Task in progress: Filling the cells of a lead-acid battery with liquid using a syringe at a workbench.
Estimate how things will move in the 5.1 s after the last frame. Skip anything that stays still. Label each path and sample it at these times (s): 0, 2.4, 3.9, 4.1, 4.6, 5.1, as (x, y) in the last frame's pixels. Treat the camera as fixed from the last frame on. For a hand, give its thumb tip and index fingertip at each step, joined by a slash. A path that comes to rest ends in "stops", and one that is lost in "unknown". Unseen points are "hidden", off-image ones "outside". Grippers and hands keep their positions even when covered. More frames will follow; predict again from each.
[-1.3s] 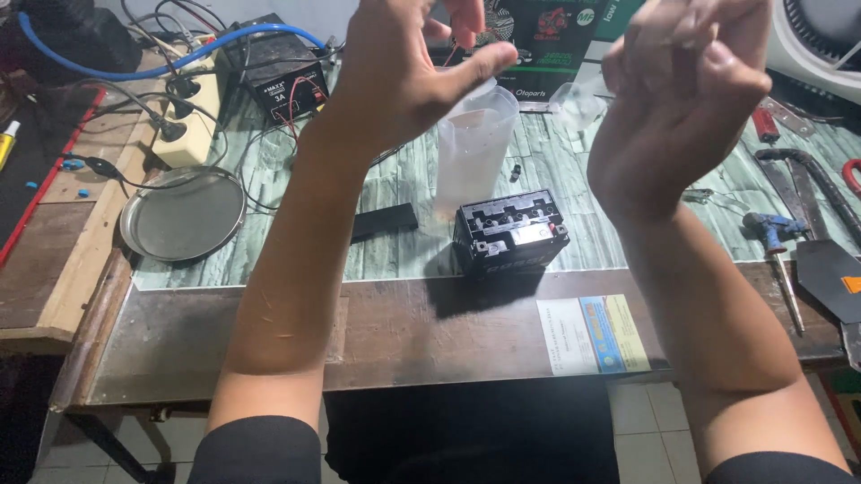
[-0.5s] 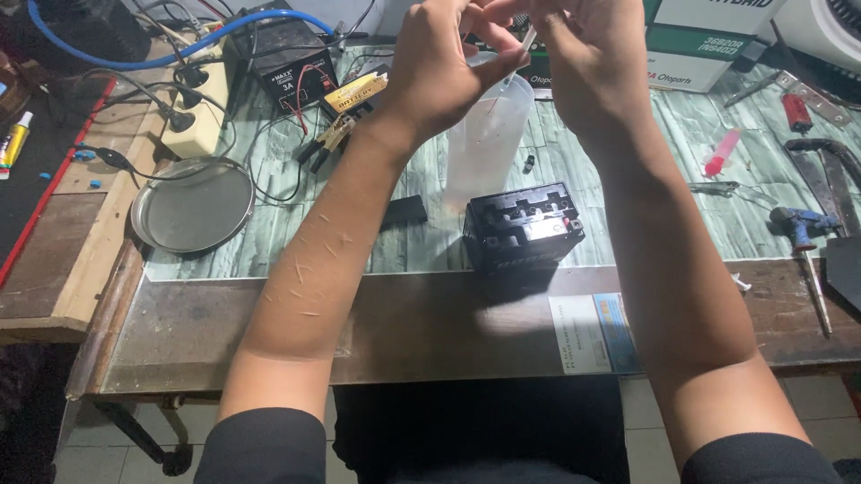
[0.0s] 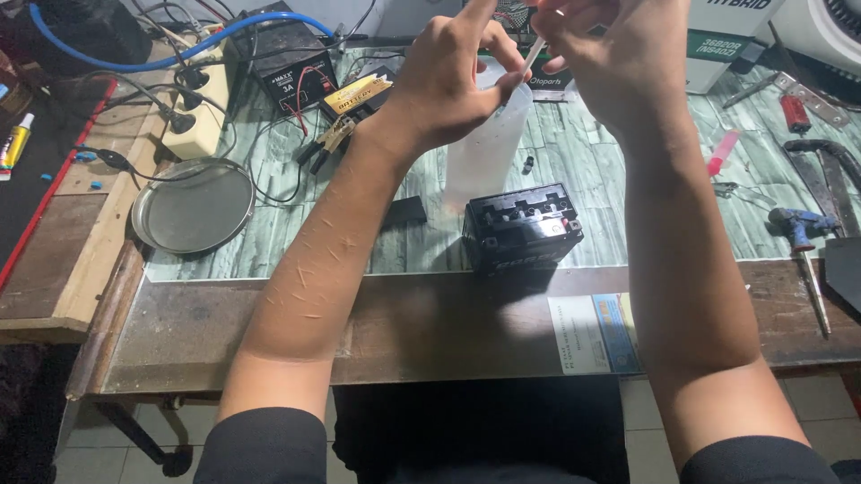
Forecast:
thin clear syringe with white plunger: (529, 62) (706, 57) (627, 134) (622, 137) (615, 148) (582, 56)
left hand: (527, 79)/outside (509, 19)/(486, 15) (496, 48)/(466, 29) (492, 45)/(461, 26) (450, 19)/outside (530, 97)/(509, 35)
right hand: (526, 6)/(543, 1) outside/(849, 24) (686, 56)/(650, 81) (652, 73)/(663, 59) (671, 81)/(686, 62) (670, 29)/(648, 23)

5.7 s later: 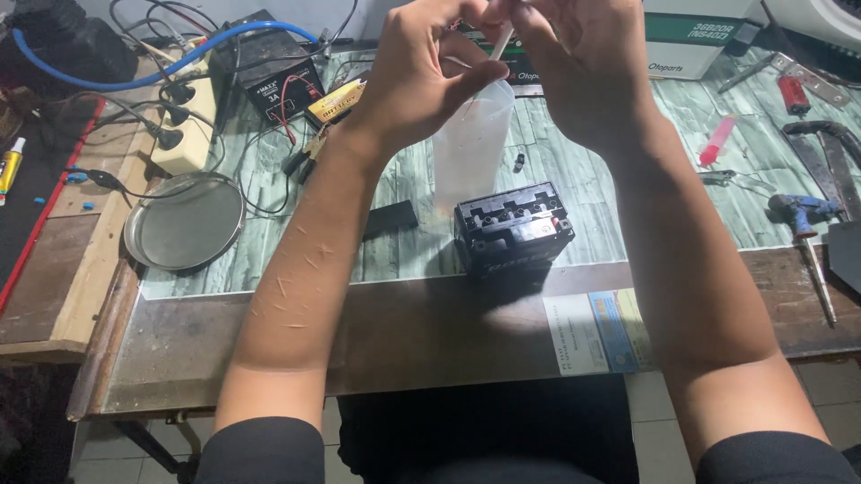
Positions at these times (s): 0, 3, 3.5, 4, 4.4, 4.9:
thin clear syringe with white plunger: (499, 48) (698, 137) (645, 153) (629, 159) (624, 150) (562, 99)
right hand: (511, 2)/(494, 15) (852, 118)/(726, 160) (743, 104)/(670, 124) (670, 110)/(716, 89) (737, 88)/(735, 81) (541, 46)/(539, 40)

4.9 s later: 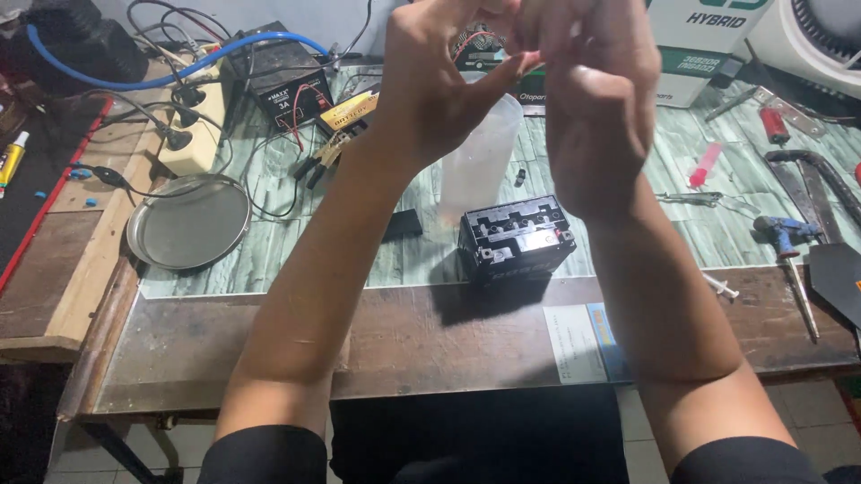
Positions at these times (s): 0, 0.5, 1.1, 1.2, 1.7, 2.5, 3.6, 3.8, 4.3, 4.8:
thin clear syringe with white plunger: (572, 117) (510, 62) (505, 86) (505, 85) (502, 101) (485, 130) (493, 118) (491, 114) (485, 85) (485, 74)
left hand: (541, 52)/(520, 30) (523, 76)/(509, 71) (524, 90)/(507, 70) (536, 96)/(509, 73) (517, 111)/(501, 88) (488, 129)/(505, 64) (484, 123)/(498, 94) (487, 123)/(499, 97) (495, 83)/(484, 89) (497, 73)/(486, 78)
right hand: (566, 65)/(562, 60) (522, 15)/(535, 0) (517, 70)/(530, 64) (529, 68)/(529, 66) (506, 76)/(522, 76) (495, 124)/(499, 119) (509, 62)/(528, 68) (518, 49)/(532, 60) (518, 10)/outside (549, 8)/outside

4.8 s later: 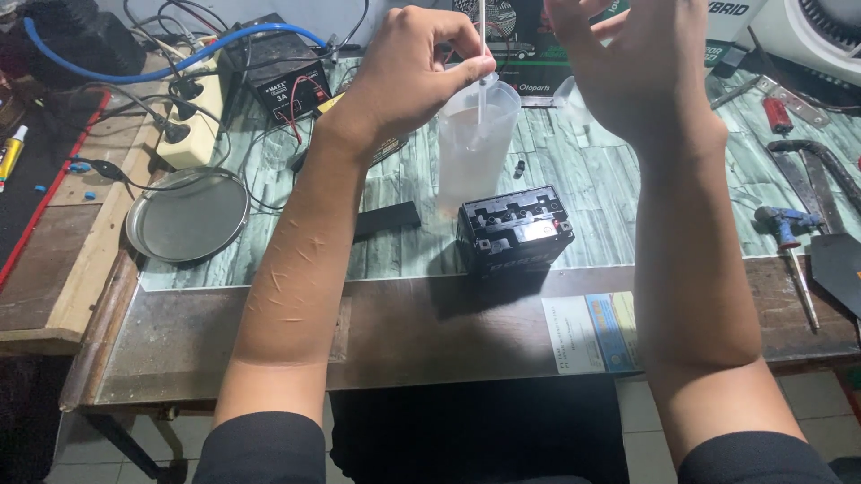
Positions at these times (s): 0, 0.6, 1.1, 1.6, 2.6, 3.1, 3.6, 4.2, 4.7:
thin clear syringe with white plunger: (483, 65) (534, 62) (624, 50) (646, 105) (527, 154) (513, 151) (509, 156) (504, 163) (505, 164)
left hand: (496, 63)/(484, 69) (521, 79)/(506, 48) (499, 94)/(482, 66) (484, 148)/(472, 97) (511, 172)/(523, 132) (512, 164)/(504, 150) (500, 171)/(487, 153) (490, 169)/(482, 165) (489, 169)/(481, 163)
right hand: outside (545, 8)/(555, 32) outside/(692, 16) (723, 41)/(712, 49) (534, 118)/(547, 105) (536, 75)/(547, 67) (525, 63)/(544, 73) (498, 85)/(522, 88) (493, 103)/(522, 108)

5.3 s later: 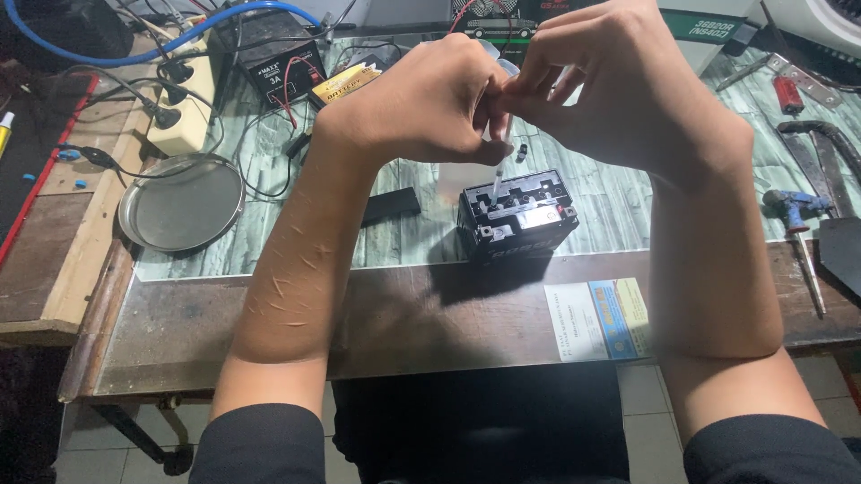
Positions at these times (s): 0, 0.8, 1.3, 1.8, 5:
thin clear syringe with white plunger: (504, 148) (502, 152) (589, 39) (502, 61) (520, 32)
left hand: (487, 147)/(481, 142) (497, 151)/(477, 136) (527, 87)/(512, 37) (519, 90)/(519, 44) (509, 68)/(518, 39)
right hand: (497, 103)/(520, 107) (518, 125)/(516, 140) outside/(683, 15) (522, 14)/outside unknown

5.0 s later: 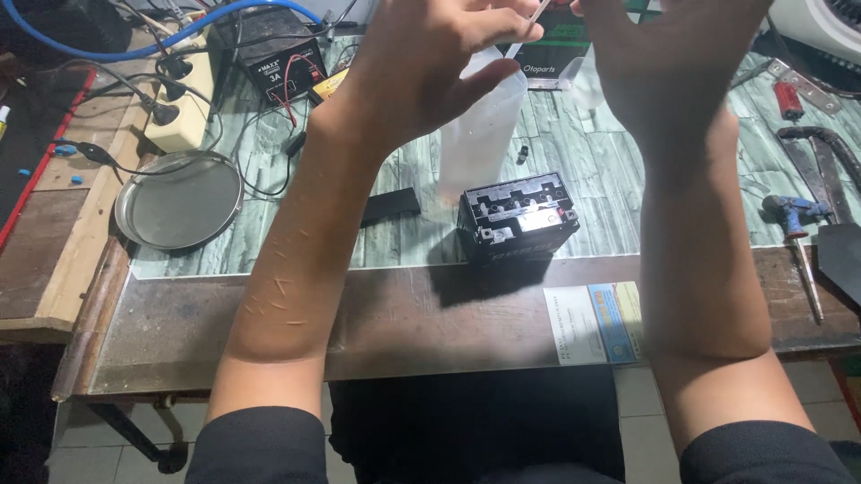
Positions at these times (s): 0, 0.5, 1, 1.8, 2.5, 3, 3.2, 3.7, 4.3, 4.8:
thin clear syringe with white plunger: (527, 30) (609, 20) (540, 117) (530, 122) (531, 123) (518, 137) (515, 141) (515, 141) (510, 145) (508, 148)
left hand: (515, 66)/(525, 37) (580, 44)/(575, 39) (556, 150)/(519, 116) (532, 134)/(514, 128) (533, 138)/(520, 133) (516, 151)/(489, 150) (509, 155)/(484, 149) (515, 156)/(485, 156) (513, 154)/(477, 130) (508, 155)/(470, 129)

